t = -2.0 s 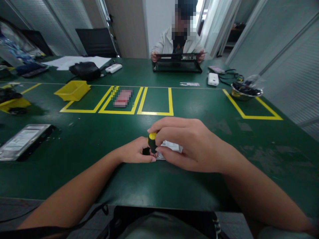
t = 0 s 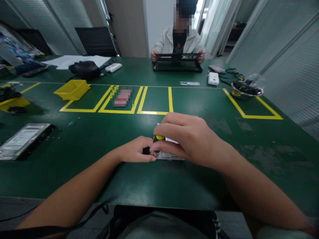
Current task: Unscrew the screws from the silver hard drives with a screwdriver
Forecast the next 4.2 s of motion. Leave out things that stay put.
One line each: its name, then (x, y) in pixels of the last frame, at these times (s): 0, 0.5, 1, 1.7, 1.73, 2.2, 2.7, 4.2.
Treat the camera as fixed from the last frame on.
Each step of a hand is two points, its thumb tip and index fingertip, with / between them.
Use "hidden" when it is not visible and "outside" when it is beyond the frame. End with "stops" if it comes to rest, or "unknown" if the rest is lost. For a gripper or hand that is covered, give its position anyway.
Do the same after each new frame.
black and yellow screwdriver: (158, 139) (161, 138) (157, 140) (157, 143) (157, 143) (159, 141) (165, 145) (201, 125)
right hand: (154, 145)/(159, 140) (149, 140)/(165, 139) (156, 144)/(151, 144) (163, 142)/(152, 143) (162, 143)/(153, 143) (153, 150)/(159, 143) (160, 153)/(165, 144) (200, 131)/(205, 129)

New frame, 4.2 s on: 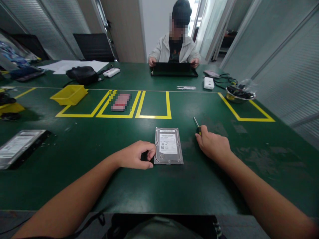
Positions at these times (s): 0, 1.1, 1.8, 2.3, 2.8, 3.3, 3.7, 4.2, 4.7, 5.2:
left hand: (151, 167)/(149, 160) (152, 166)/(150, 160) (152, 166)/(151, 160) (153, 167)/(152, 160) (153, 166)/(152, 161) (153, 167)/(152, 161) (153, 162)/(150, 160) (153, 144)/(151, 147) (151, 141)/(147, 146) (149, 140)/(145, 146)
right hand: (197, 134)/(202, 133) (211, 140)/(215, 137) (274, 154)/(270, 155) (272, 150)/(267, 144) (266, 145)/(264, 148) (263, 142)/(266, 149) (213, 139)/(214, 142) (182, 142)/(184, 148) (177, 143)/(179, 150) (177, 140)/(178, 146)

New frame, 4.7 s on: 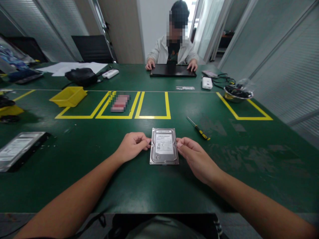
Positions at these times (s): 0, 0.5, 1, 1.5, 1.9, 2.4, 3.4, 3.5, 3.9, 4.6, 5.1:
silver hard drive: (164, 146) (163, 146) (166, 139) stops
left hand: (151, 141)/(147, 146) (149, 140)/(145, 146) (151, 141)/(148, 143) (173, 154)/(174, 149) (179, 148)/(180, 147) (174, 152)/(178, 150) (169, 147)/(171, 145) (169, 147)/(170, 146) (170, 148)/(169, 150) (172, 149)/(174, 149) (175, 153)/(177, 155)
right hand: (177, 143)/(179, 149) (176, 139)/(178, 145) (178, 142)/(177, 144) (176, 149)/(175, 152) (178, 145)/(178, 149) (176, 148)/(176, 153) (177, 152)/(168, 144) (178, 151)/(169, 145) (179, 149)/(173, 146) (182, 144)/(177, 143) (183, 143)/(178, 142)

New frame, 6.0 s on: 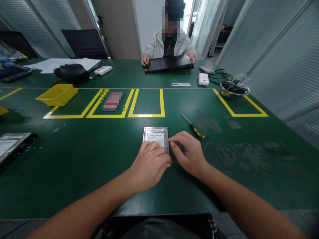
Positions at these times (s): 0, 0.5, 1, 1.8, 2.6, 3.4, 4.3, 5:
right hand: (174, 143)/(168, 143) (174, 143)/(168, 142) (174, 143)/(168, 143) (175, 142)/(170, 141) (184, 131)/(181, 131) (192, 130)/(195, 128) (193, 132)/(196, 129) (195, 131)/(196, 129)

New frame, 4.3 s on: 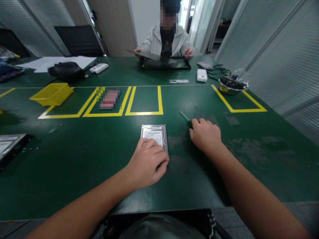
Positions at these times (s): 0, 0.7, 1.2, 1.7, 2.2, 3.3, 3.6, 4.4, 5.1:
black and yellow screwdriver: (190, 123) (190, 124) (192, 115) (195, 128) (183, 139) (183, 141) (183, 144) (183, 147) (185, 150)
right hand: (192, 128)/(194, 126) (194, 128)/(194, 126) (194, 117)/(197, 110) (209, 114)/(202, 110) (187, 133)/(184, 125) (184, 144)/(181, 133) (186, 148)/(179, 135) (188, 152)/(179, 139) (190, 156)/(186, 147)

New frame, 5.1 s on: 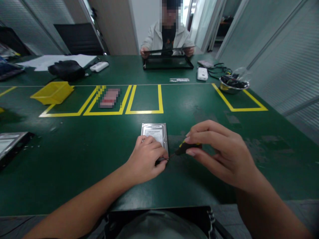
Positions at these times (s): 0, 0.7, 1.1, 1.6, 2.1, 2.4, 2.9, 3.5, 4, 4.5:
black and yellow screwdriver: (184, 147) (172, 150) (171, 140) (172, 145) (173, 150) (171, 150) (173, 151) (172, 151) (171, 150) (174, 149)
right hand: (190, 153)/(186, 145) (180, 149)/(171, 153) (170, 142)/(176, 143) (175, 137)/(183, 141) (181, 149)/(173, 155) (180, 154)/(174, 160) (182, 147)/(175, 155) (181, 148)/(175, 154) (184, 145)/(173, 156) (178, 148)/(179, 153)

